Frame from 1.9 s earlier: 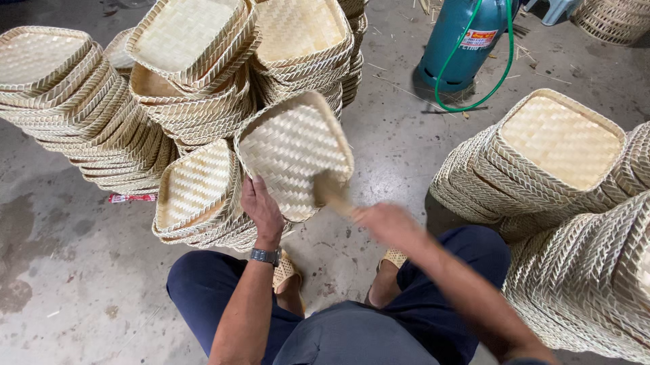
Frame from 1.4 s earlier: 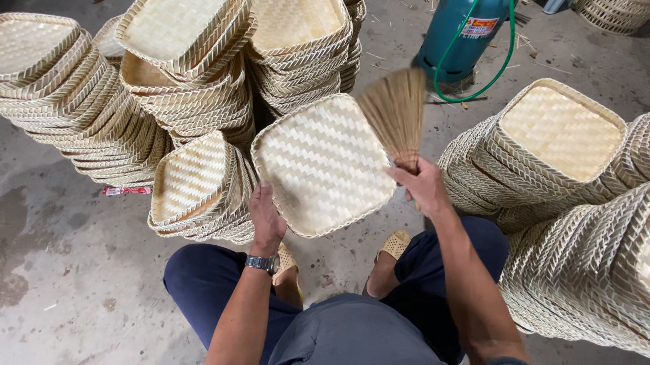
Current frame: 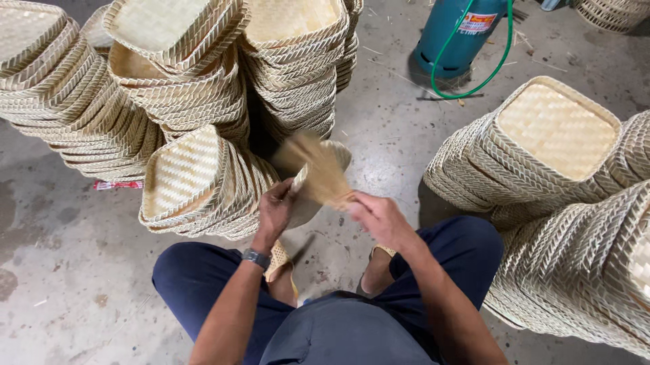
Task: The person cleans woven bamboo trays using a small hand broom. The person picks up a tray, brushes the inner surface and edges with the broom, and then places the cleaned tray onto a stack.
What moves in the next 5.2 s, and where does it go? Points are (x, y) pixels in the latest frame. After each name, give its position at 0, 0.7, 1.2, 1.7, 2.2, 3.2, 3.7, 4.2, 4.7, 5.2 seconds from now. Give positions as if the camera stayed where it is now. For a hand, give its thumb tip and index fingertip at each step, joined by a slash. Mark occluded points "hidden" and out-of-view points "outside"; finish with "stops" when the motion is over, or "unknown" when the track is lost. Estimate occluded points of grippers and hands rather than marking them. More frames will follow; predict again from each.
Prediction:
small straw hand broom: (323, 177) (382, 121) (306, 217) (395, 182) (350, 195) (531, 121) (536, 115) (514, 108) (456, 114) (379, 167)
square woven bamboo tray: (317, 182) (311, 167) (299, 147) (321, 173) (370, 172) (585, 104) (576, 101) (579, 107) (564, 123) (564, 123)
left hand: (295, 190)/(295, 185) (258, 173)/(260, 164) (269, 171)/(268, 161) (285, 185)/(287, 175) (331, 211)/(344, 201) (326, 256)/(328, 240) (330, 255)/(332, 241) (331, 255)/(331, 239) (309, 225)/(308, 209) (213, 188)/(214, 188)
right hand: (358, 207)/(353, 198) (409, 158)/(408, 145) (344, 227)/(340, 225) (392, 200)/(392, 198) (381, 218)/(385, 203) (556, 139)/(558, 156) (547, 151)/(549, 153) (523, 144)/(530, 141) (446, 154)/(455, 153) (390, 196)/(405, 188)

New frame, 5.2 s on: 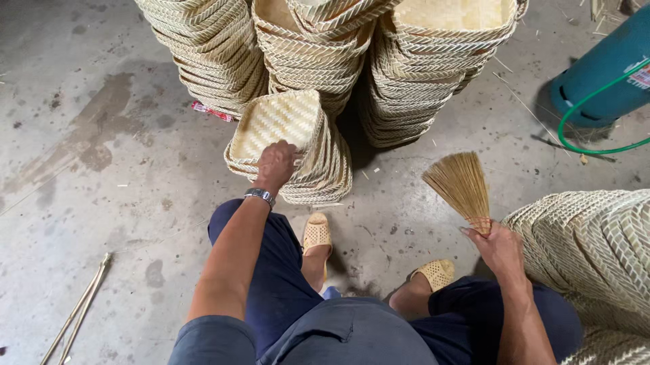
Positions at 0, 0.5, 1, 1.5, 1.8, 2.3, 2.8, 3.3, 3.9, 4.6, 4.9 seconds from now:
small straw hand broom: (465, 195) (477, 171) (488, 184) (449, 165) (414, 189) (467, 146) (503, 166) (467, 186) (489, 194) (439, 210) (408, 196)
square woven bamboo tray: (275, 129) (384, 170) (399, 201) (374, 186) (384, 174) (380, 163) (384, 172) (405, 202) (398, 229) (369, 204) (354, 209)
left hand: (292, 152)/(293, 153) (391, 247)/(394, 238) (354, 178)/(358, 168) (346, 170)/(345, 156) (357, 170)/(352, 154) (345, 157)/(344, 140) (339, 173)/(341, 160) (401, 197)/(397, 186) (400, 208)/(403, 207) (362, 193)/(360, 199) (357, 186)/(360, 191)
right hand: (464, 230)/(485, 228) (441, 208)/(442, 211) (460, 220)/(461, 225) (466, 205)/(463, 193) (433, 220)/(431, 220) (486, 201)/(484, 191) (469, 211)/(474, 212) (430, 227)/(437, 226) (466, 233)/(460, 225) (453, 238)/(455, 234) (447, 227)/(439, 218)

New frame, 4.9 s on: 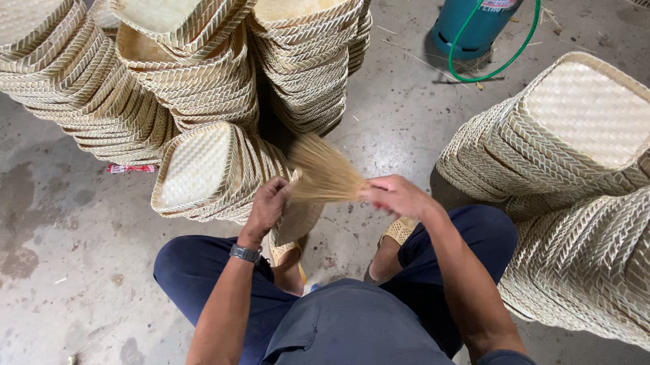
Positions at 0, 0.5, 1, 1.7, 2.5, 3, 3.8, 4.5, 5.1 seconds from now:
small straw hand broom: (330, 176) (365, 181) (348, 182) (341, 212) (366, 167) (336, 204) (342, 216) (458, 118) (575, 102)
square woven bamboo tray: (299, 208) (301, 195) (316, 182) (316, 154) (315, 157) (355, 202) (362, 202) (512, 64) (607, 96)
left hand: (284, 185)/(290, 189) (280, 188)/(284, 192) (288, 175)/(291, 179) (279, 153)/(281, 159) (292, 154)/(293, 162) (336, 220)/(344, 218) (317, 248)/(326, 235) (314, 225)/(312, 201) (326, 244)/(330, 221)
right hand: (371, 190)/(364, 185) (380, 192)/(382, 188) (376, 201)/(370, 199) (386, 211)/(377, 205) (392, 190)/(388, 185) (374, 225)/(368, 211) (375, 236)/(380, 224) (501, 130)/(499, 136) (579, 134)/(584, 144)

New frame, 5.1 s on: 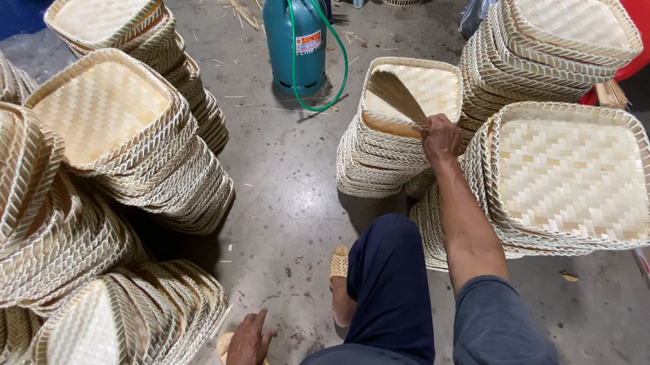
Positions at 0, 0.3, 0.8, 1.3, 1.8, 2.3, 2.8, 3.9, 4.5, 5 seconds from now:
small straw hand broom: (400, 99) (398, 105) (394, 107) (322, 175) (287, 241) (311, 167) (337, 167) (250, 291) (209, 281) (268, 243)
square woven bamboo tray: (412, 95) (410, 94) (411, 101) (418, 115) stops
square woven bamboo tray: outside outside outside outside outside (136, 206) (268, 243) (221, 264) (227, 266) (220, 273)
left hand: (273, 332)/(265, 305) (274, 333)/(266, 308) (273, 338)/(266, 316) (229, 311)/(224, 301) outside (178, 310)/(178, 289) (234, 317)/(184, 296) (171, 323)/(168, 309) (181, 323)/(178, 311) (180, 333)/(193, 327)
right hand: (417, 122)/(425, 128) (421, 129)/(425, 132) (413, 138)/(412, 133) (348, 203)/(355, 196) (319, 252)/(322, 236) (296, 216)/(292, 213) (320, 219)/(321, 218) (286, 283)/(283, 278) (258, 294)/(249, 286) (306, 288)/(307, 278)

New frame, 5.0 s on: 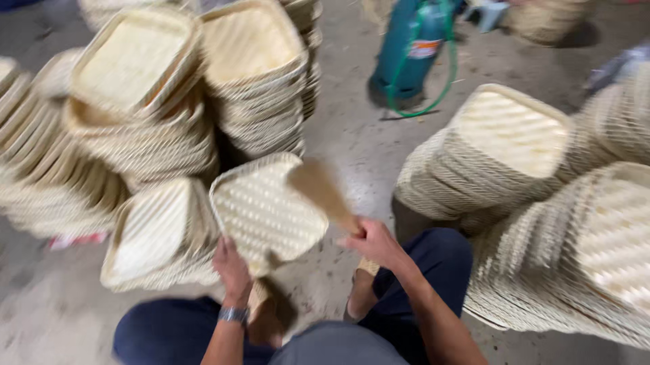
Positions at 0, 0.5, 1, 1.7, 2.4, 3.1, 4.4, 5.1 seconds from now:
small straw hand broom: (325, 196) (364, 171) (320, 214) (364, 188) (346, 167) (297, 216) (359, 158) (347, 166)
square woven bamboo tray: (268, 213) (304, 236) (309, 202) (292, 214) (274, 195) (267, 191) (307, 205) (310, 251)
left hand: (229, 239)/(239, 241) (256, 233)/(250, 228) (308, 209)/(317, 208) (259, 225)/(264, 219) (230, 214)/(235, 206) (225, 216)/(229, 208) (305, 248)/(312, 236) (245, 215)/(249, 206)
right hand: (343, 244)/(345, 238) (351, 220)/(356, 215) (338, 242)/(345, 233) (363, 206)/(363, 200) (361, 203)/(361, 186) (333, 226)/(324, 220) (337, 199)/(347, 209) (356, 217)/(360, 216)

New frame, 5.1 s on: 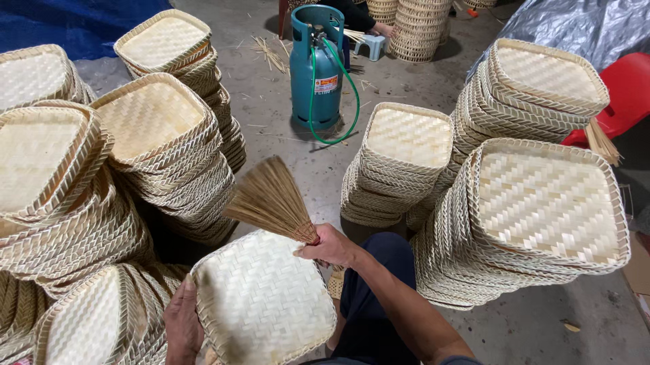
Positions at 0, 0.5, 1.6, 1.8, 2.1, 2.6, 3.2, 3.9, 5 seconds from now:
small straw hand broom: (277, 206) (303, 276) (272, 179) (239, 291) (243, 190) (245, 299) (314, 169) (378, 146) (393, 141)
square woven bamboo tray: (262, 298) (218, 269) (251, 263) (227, 243) (205, 263) (216, 240) (342, 123) (408, 130) (404, 121)
left hand: (189, 282)/(193, 271) (153, 285)/(156, 277) (194, 273)/(205, 261) (176, 275)/(164, 263) (150, 281)/(139, 265) (167, 284)/(173, 276) (223, 269)/(235, 276) (246, 302)/(253, 308) (251, 280)/(257, 287)
right hand: (298, 251)/(302, 249) (341, 272)/(339, 265) (287, 220)/(290, 214) (268, 285)/(272, 283) (288, 222)/(288, 212) (290, 271)/(277, 255) (357, 164)/(360, 167) (415, 159)/(416, 162) (395, 169)/(401, 157)

